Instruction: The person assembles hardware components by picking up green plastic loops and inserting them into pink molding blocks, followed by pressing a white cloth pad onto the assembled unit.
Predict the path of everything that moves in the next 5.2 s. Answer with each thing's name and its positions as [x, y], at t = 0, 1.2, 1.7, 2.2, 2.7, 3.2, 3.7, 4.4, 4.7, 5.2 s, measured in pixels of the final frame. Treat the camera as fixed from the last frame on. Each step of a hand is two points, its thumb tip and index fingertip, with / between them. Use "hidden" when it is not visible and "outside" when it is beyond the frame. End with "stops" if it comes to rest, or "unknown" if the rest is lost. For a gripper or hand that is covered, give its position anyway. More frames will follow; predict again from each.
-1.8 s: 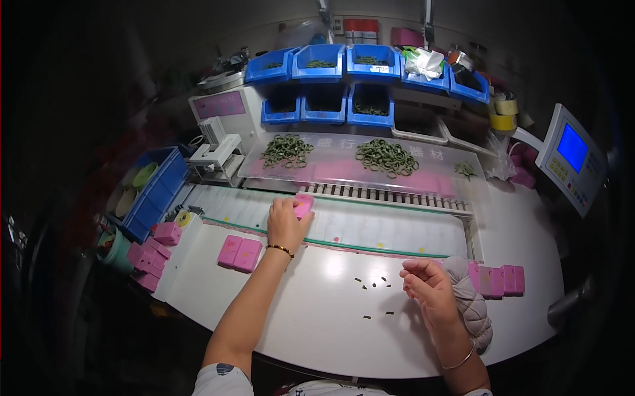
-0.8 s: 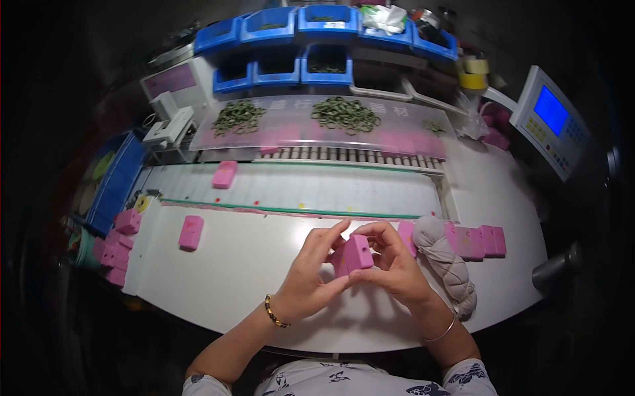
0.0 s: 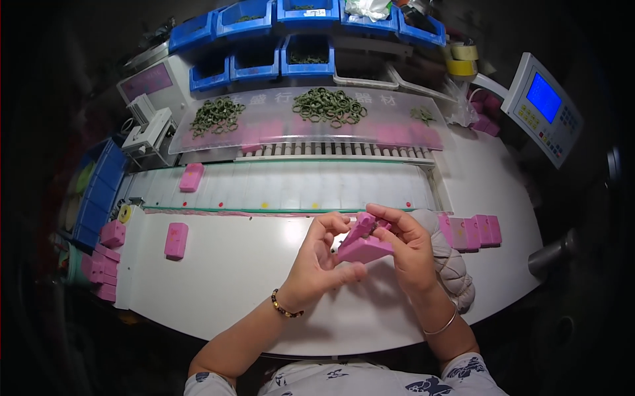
pink mold block: [364, 241] [334, 272] [325, 282] [332, 294] [336, 283] [341, 274] [341, 280] [326, 299] stops
green plastic loop: hidden hidden [364, 236] [351, 242] [349, 239] [356, 249] [362, 241] [361, 242] [357, 238] [354, 235]
left hand: [357, 262]/[346, 226] [319, 233]/[330, 232] [321, 220]/[341, 240] [350, 251]/[353, 250] [348, 247]/[349, 240] [347, 253]/[354, 240] [345, 248]/[352, 242] [352, 255]/[359, 264] [347, 251]/[353, 261] [348, 250]/[349, 257]
right hand: [376, 234]/[370, 207] [345, 269]/[343, 260] [376, 258]/[374, 258] [356, 268]/[362, 263] [362, 251]/[363, 233] [364, 255]/[365, 242] [368, 248]/[367, 237] [370, 242]/[359, 247] [376, 236]/[360, 240] [374, 238]/[359, 239]

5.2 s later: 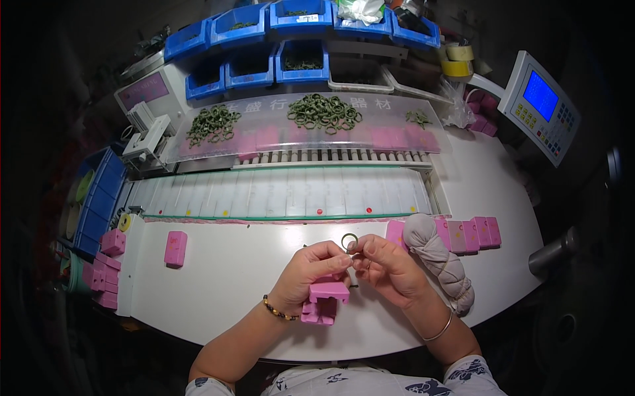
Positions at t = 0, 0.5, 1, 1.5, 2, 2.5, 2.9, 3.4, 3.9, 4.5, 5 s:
pink mold block: [324, 301] [330, 301] [296, 230] [333, 284] [337, 292] [334, 294] [333, 301] [303, 285] [325, 199] [362, 255] [313, 261]
green plastic loop: [349, 242] [360, 243] [368, 235] [369, 237] [354, 241] [353, 247] [361, 253] [341, 249] hidden hidden hidden
left hand: [344, 256]/[345, 263] [348, 257]/[351, 260] [271, 213]/[288, 209] [333, 245]/[344, 248] [345, 258]/[351, 259] [347, 259]/[354, 260] [354, 267]/[360, 273] [328, 258]/[330, 263] [324, 161]/[334, 163] [348, 238]/[372, 247] [297, 215]/[347, 233]
right hand: [370, 244]/[355, 245] [365, 247]/[355, 247] [372, 239]/[363, 242] [368, 243]/[365, 242] [365, 249]/[354, 239] [372, 242]/[350, 232] [364, 260]/[351, 243] [372, 244]/[359, 230] [368, 250]/[361, 232] [363, 282]/[340, 273] [403, 279]/[391, 263]

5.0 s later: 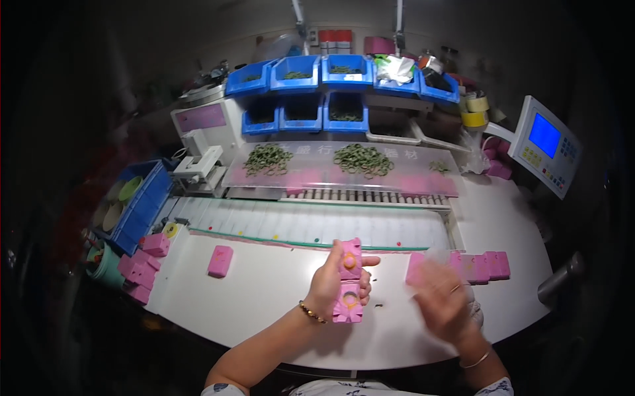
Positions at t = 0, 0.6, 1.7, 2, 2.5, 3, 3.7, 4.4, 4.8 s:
pink mold block: [348, 281] [378, 279] [349, 258] [357, 259] [352, 236] [381, 255] [371, 256] [249, 209] [255, 197]
white cloth pad: [456, 292] [499, 230] [378, 310] [386, 304] [449, 277] [454, 285] stops
left hand: [340, 241]/[378, 260] [350, 248]/[379, 259] [300, 263]/[327, 237] [321, 264]/[331, 238] [309, 232]/[335, 240] [359, 274]/[359, 257] [375, 286]/[363, 270] [248, 217]/[241, 213] [317, 214]/[309, 195]
right hand: [423, 299]/[414, 282] [468, 263]/[495, 219] [380, 325]/[355, 307] [384, 314]/[363, 293] [442, 274]/[432, 251] [373, 279]/[382, 266] [376, 271]/[387, 263] [369, 280]/[377, 255] [371, 283]/[375, 262]

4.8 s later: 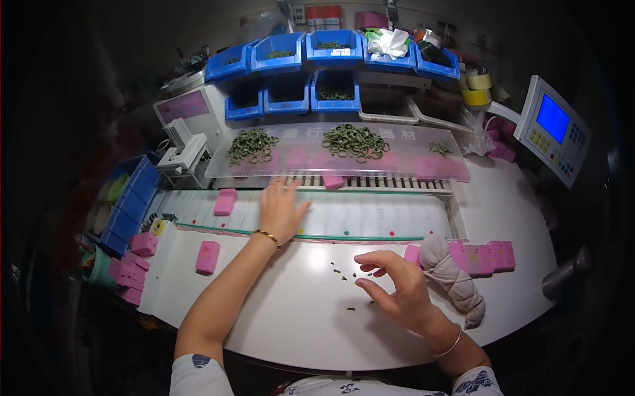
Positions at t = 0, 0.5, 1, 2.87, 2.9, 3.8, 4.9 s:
pink mold block: [207, 257] [207, 257] [207, 257] [377, 260] [376, 267] [344, 285] [348, 297]
green plastic loop: hidden hidden hidden hidden hidden [342, 291] [356, 256]
left hand: [305, 203]/[296, 182] [321, 179]/[324, 172] [323, 173]/[323, 161] [368, 278]/[359, 250] [362, 271]/[359, 250] [326, 243]/[332, 248] [359, 266]/[359, 260]
right hand: [361, 281]/[365, 259] [355, 290]/[355, 269] [352, 292]/[350, 272] [380, 258]/[374, 237] [377, 264]/[369, 243] [353, 292]/[353, 287] [372, 277]/[374, 259]

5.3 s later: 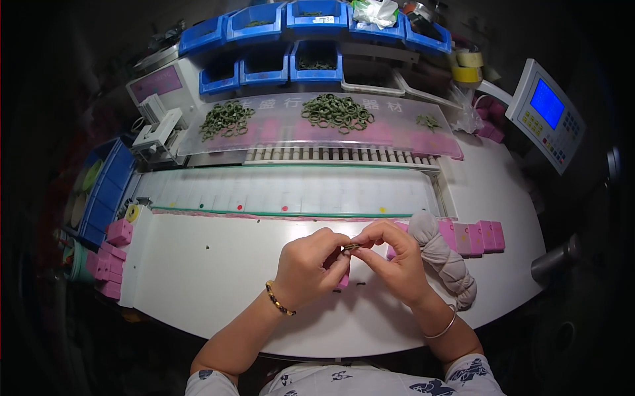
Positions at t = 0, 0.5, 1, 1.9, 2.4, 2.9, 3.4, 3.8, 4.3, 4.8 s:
pink mold block: [340, 277] [337, 274] [231, 129] [347, 249] [349, 267] [354, 275] [331, 258] [313, 269] [302, 246] [355, 265]
white cloth pad: [444, 259] [444, 259] [444, 259] [444, 259] [438, 251] [388, 287] [377, 310] [380, 318] [416, 295] [439, 303]
left hand: [343, 251]/[346, 243] [343, 251]/[348, 241] [251, 108]/[260, 119] [319, 204]/[358, 223] [326, 216]/[361, 234] [332, 227]/[364, 238] [300, 240]/[334, 224] [288, 272]/[311, 225] [283, 215]/[313, 224] [345, 269]/[345, 248]
right hand: [357, 252]/[356, 241] [362, 250]/[360, 241] [363, 243]/[365, 224] [341, 284]/[327, 270] [420, 269]/[425, 228] [387, 294]/[372, 268] [380, 307]/[353, 282] [370, 316]/[338, 296] [413, 302]/[395, 280] [357, 274]/[366, 255]

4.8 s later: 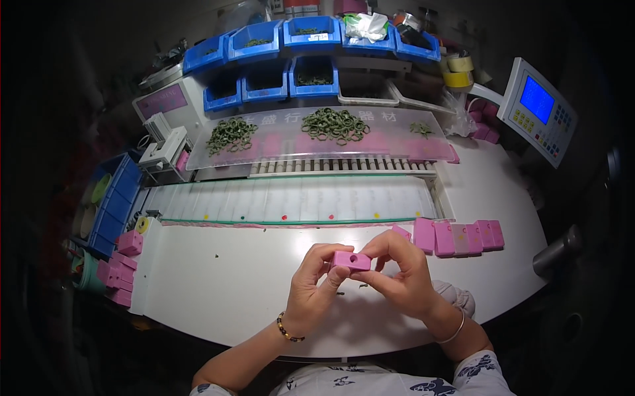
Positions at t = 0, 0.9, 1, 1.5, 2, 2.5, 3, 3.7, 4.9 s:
pink mold block: [351, 261] [246, 189] [244, 190] [214, 193] [214, 193] [214, 193] [214, 193] [214, 193] hidden
green plastic loop: hidden hidden hidden hidden hidden hidden hidden [353, 240] [326, 265]
pink mold block: [401, 235] [401, 235] [401, 235] [351, 262] [265, 255] [234, 241] stops
pink mold block: [424, 236] [424, 236] [424, 236] [370, 237] [288, 239] [255, 240] stops
pink mold block: [443, 239] [443, 239] [443, 239] [391, 241] [311, 243] [276, 244] stops
pale pink mold block: [459, 239] [459, 239] [459, 239] [413, 241] [335, 244] [299, 245] [291, 234] stops
pink mold block: [473, 239] [473, 239] [473, 239] [432, 240] [358, 243] [323, 245] hidden hidden [316, 230]
pink mold block: [485, 235] [485, 235] [485, 235] [447, 235] [380, 238] [346, 241] [343, 237] [339, 230] [339, 230]
pink mold block: [496, 235] [496, 235] [494, 234] [463, 234] [401, 238] [368, 241] [346, 242] [340, 238] [325, 273]
left hand: [345, 270]/[345, 251] [256, 197]/[242, 189] [264, 195]/[250, 185] [350, 273]/[359, 237] [264, 267]/[265, 234] [239, 254]/[240, 223] [336, 240]/[349, 221] [340, 263]/[335, 207] [316, 235]/[319, 247]
right hand: [357, 274]/[365, 256] [503, 222]/[512, 210] [502, 228]/[508, 221] [465, 236]/[465, 232] [405, 249]/[408, 222] [370, 264]/[364, 221] [354, 262]/[355, 206] [358, 247]/[358, 212] [337, 269]/[338, 263]

